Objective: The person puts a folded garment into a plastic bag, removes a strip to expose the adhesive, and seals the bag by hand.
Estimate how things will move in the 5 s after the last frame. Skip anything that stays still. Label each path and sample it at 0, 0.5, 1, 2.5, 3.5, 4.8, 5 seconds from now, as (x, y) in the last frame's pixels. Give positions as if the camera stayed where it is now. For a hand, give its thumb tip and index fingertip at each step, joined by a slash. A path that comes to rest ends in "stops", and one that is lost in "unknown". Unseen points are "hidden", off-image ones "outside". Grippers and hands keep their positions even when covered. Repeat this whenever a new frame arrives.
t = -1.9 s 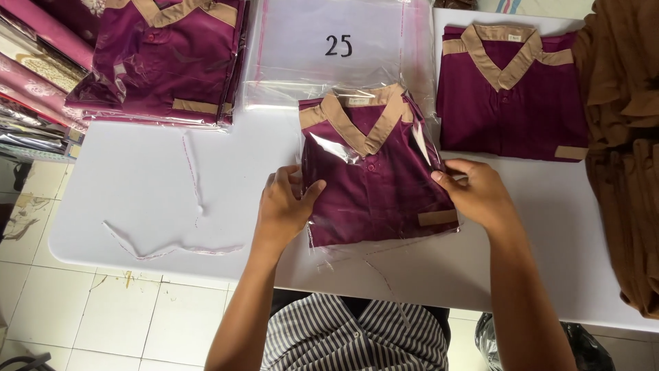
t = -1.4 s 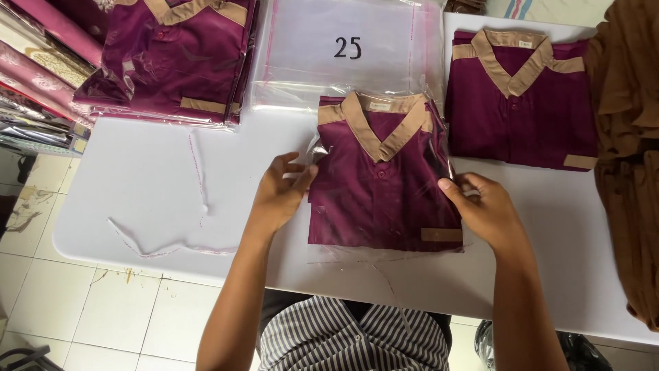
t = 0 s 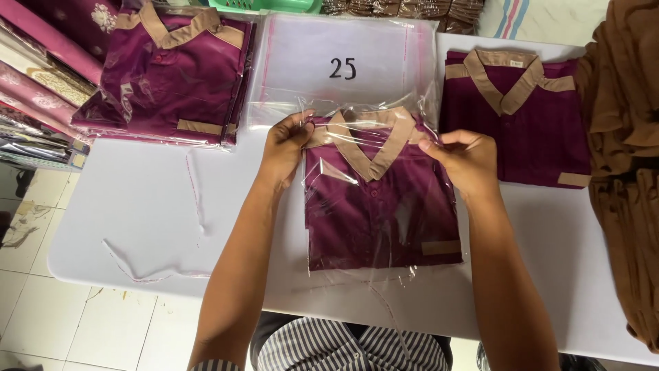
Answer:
folded purple shirt with tan collar: (380, 194) (380, 196) (380, 192) (374, 235) (371, 258) (368, 238) (361, 227)
clear plastic bag: (380, 194) (380, 196) (380, 192) (374, 235) (371, 258) (368, 249) (361, 238)
left hand: (313, 125)/(314, 115) (328, 117)/(326, 115) (302, 110)/(296, 105) (294, 258)/(301, 255) (287, 282)/(288, 258) (314, 177)/(308, 166) (317, 153)/(315, 164)
right hand: (420, 143)/(432, 138) (426, 120)/(429, 121) (451, 121)/(454, 113) (452, 275)/(450, 251) (463, 312)/(453, 274) (432, 190)/(432, 188) (414, 169)/(412, 168)

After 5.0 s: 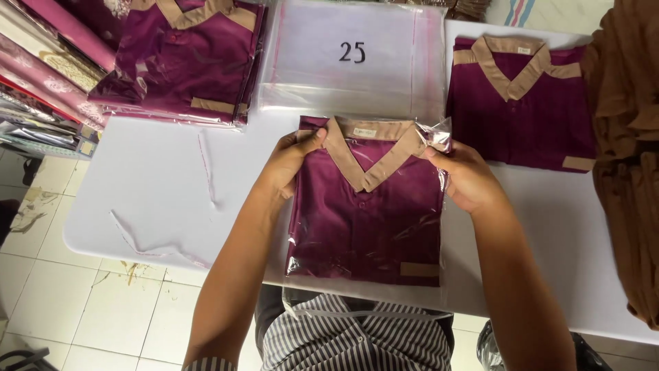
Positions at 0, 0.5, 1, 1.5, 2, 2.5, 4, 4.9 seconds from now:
folded purple shirt with tan collar: (369, 202) (361, 183) (364, 186) (362, 185) (364, 188) (386, 152) (354, 207) (356, 211)
clear plastic bag: (369, 212) (362, 193) (364, 195) (362, 197) (365, 199) (385, 138) (354, 199) (356, 201)
left hand: (327, 127)/(325, 139) (321, 119)/(305, 94) (369, 162)/(355, 123) (303, 140)/(300, 120) (291, 203)/(304, 201) (284, 141)/(255, 159) (293, 124)/(290, 121) (420, 108)/(423, 110)
right hand: (422, 144)/(421, 144) (418, 137)/(430, 114) (372, 160)/(375, 127) (430, 176)/(447, 156) (442, 203)/(428, 205) (507, 136)/(504, 143) (419, 116)/(423, 110) (438, 100)/(427, 108)

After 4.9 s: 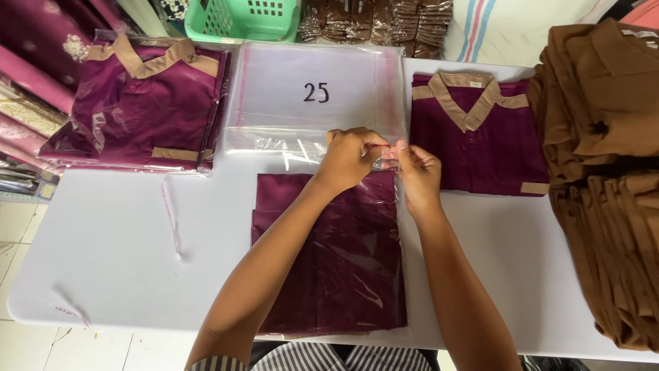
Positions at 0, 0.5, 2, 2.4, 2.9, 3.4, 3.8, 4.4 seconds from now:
thin adhesive cover strip: (324, 154) (374, 149) (388, 152) (378, 144) (361, 152) (338, 143) (315, 142) (304, 144)
left hand: (383, 150)/(387, 151) (385, 143)/(384, 134) (395, 145)/(390, 149) (377, 131)/(380, 130) (360, 141)/(361, 152) (341, 128)/(340, 132) (317, 122)/(315, 128) (302, 141)/(297, 142)
right hand: (400, 140)/(391, 147) (393, 152)/(394, 148) (397, 151)/(393, 145) (399, 152)/(398, 148) stops

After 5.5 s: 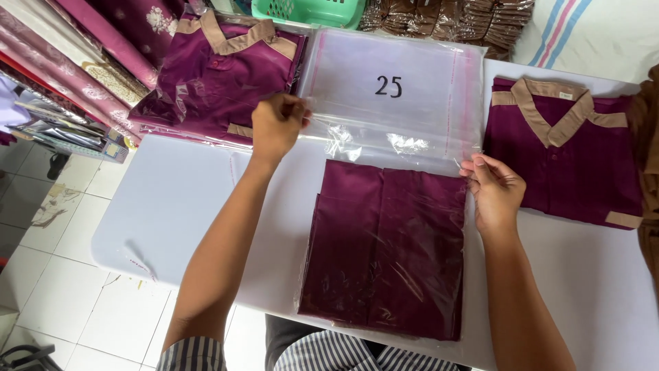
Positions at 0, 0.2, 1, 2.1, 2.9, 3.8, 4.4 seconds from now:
thin adhesive cover strip: (319, 116) (301, 97) hidden hidden hidden hidden hidden
left hand: (300, 107)/(306, 104) (282, 107)/(285, 101) (241, 181)/(232, 188) (328, 153)/(329, 150) (318, 140)/(326, 148) (326, 152)/(327, 151) (323, 164)/(327, 157)
right hand: (478, 158)/(476, 154) (479, 158)/(476, 154) (472, 168)/(475, 159) (467, 166)/(470, 166) (473, 164)/(460, 166) (465, 163)/(462, 167) (465, 173)/(458, 163)

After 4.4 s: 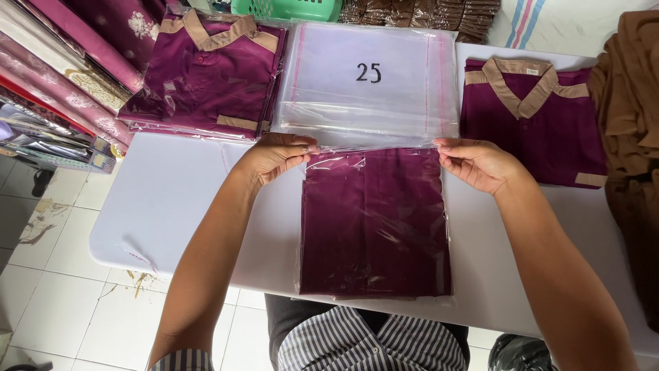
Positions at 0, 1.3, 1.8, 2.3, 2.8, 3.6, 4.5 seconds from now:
folded purple shirt with tan collar: (375, 223) (358, 246) (348, 247) (341, 252) (343, 248) (374, 222) (379, 223)
clear plastic bag: (375, 222) (358, 246) (348, 247) (341, 252) (343, 248) (374, 222) (379, 223)
left hand: (311, 148)/(315, 142) (310, 175)/(312, 156) (305, 171)/(306, 163) (306, 172)/(309, 167) (362, 223)/(360, 183) (376, 196)/(368, 155) (325, 197)/(316, 184)
right hand: (445, 148)/(439, 140) (445, 193)/(432, 176) (445, 212)/(428, 191) (434, 230)/(424, 203) (383, 252)/(388, 206) (383, 203)/(380, 167) (435, 205)/(439, 186)

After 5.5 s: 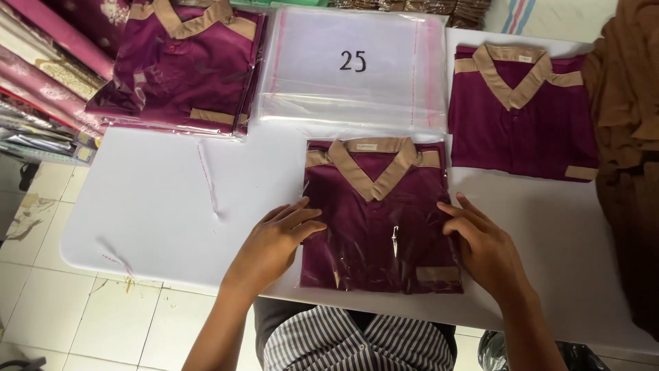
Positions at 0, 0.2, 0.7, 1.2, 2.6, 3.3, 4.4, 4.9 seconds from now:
folded purple shirt with tan collar: (379, 216) (378, 215) (374, 210) (376, 207) (169, 69) (161, 62) (186, 60) (186, 60)
clear plastic bag: (379, 216) (378, 215) (374, 210) (376, 207) (169, 69) (161, 62) (186, 60) (186, 60)
clear plastic bag: hidden hidden hidden hidden hidden hidden (363, 120) (382, 150)
left hand: (297, 233)/(320, 229) (340, 208)/(342, 184) (377, 207)/(351, 158) (328, 183)/(301, 163) (135, 38)/(111, 33) (184, 61)/(160, 45) (342, 142)/(340, 142) (370, 173)/(368, 181)
right hand: (455, 231)/(448, 236) (434, 215)/(418, 195) (383, 211)/(383, 176) (430, 196)/(452, 168) (244, 65)/(256, 40) (210, 81)/(198, 50) (443, 123)/(443, 118) (463, 153)/(456, 147)

